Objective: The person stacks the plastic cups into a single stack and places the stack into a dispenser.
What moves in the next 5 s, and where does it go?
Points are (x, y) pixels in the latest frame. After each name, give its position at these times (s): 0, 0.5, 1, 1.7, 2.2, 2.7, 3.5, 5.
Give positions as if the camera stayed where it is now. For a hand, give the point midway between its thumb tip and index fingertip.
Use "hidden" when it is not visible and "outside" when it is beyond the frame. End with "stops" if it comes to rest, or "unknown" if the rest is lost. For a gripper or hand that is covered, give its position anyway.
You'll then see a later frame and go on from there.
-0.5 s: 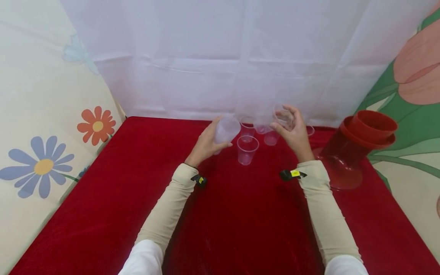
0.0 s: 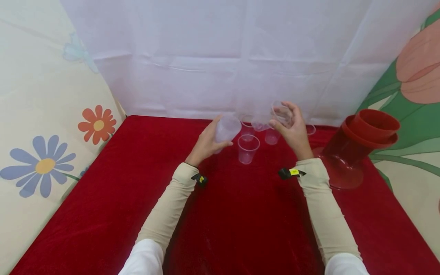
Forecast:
clear plastic cup: (269, 118) (267, 116) (261, 114) (257, 112) (253, 112) (249, 114) (241, 118) (233, 124)
right hand: (279, 110) (277, 108) (270, 107) (265, 105) (260, 104) (256, 106) (246, 112) (238, 118)

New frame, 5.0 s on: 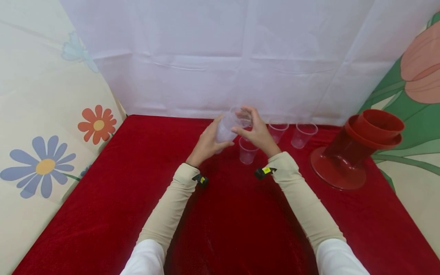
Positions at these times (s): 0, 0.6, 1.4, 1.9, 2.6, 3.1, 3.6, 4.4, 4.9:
right hand: (240, 118) (237, 121) (235, 125) (239, 125) (252, 135) (252, 143) stops

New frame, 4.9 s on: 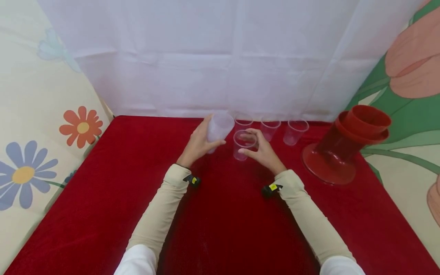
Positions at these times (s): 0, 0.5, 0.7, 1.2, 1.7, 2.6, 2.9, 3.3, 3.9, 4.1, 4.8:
clear plastic cup: (243, 144) (246, 140) (246, 139) (248, 131) (251, 126) (254, 119) (255, 117) (256, 115) (254, 113) (254, 112) (250, 108)
right hand: (245, 141) (250, 134) (250, 133) (252, 124) (257, 118) (260, 110) (260, 108) (261, 106) (261, 103) (260, 102) (257, 98)

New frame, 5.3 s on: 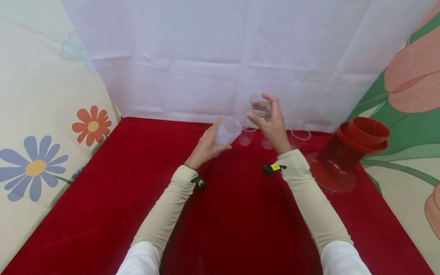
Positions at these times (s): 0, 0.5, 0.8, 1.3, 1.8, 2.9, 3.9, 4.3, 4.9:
clear plastic cup: (252, 112) (246, 114) (244, 114) (240, 116) (237, 119) (232, 124) (228, 129) stops
right hand: (258, 104) (253, 106) (250, 107) (247, 108) (244, 111) (238, 119) (236, 125) (236, 128) (235, 132)

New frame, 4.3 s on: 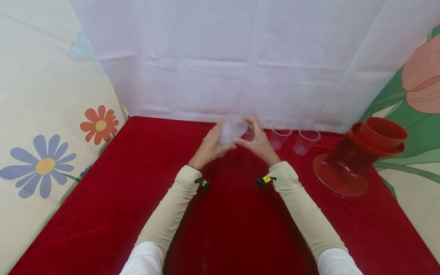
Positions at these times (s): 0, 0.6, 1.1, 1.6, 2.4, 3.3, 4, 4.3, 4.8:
right hand: (242, 129) (241, 132) (241, 133) (244, 132) (258, 125) (269, 121) (275, 121) (279, 120) (281, 120)

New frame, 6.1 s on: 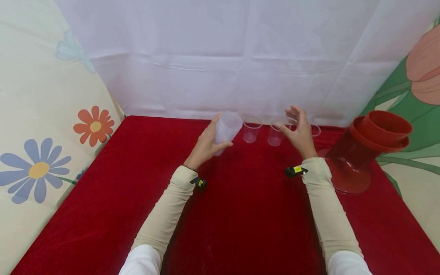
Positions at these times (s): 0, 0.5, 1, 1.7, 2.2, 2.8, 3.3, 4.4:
right hand: (287, 114) (294, 113) (299, 112) (312, 110) (316, 110) (318, 114) (315, 119) (310, 129)

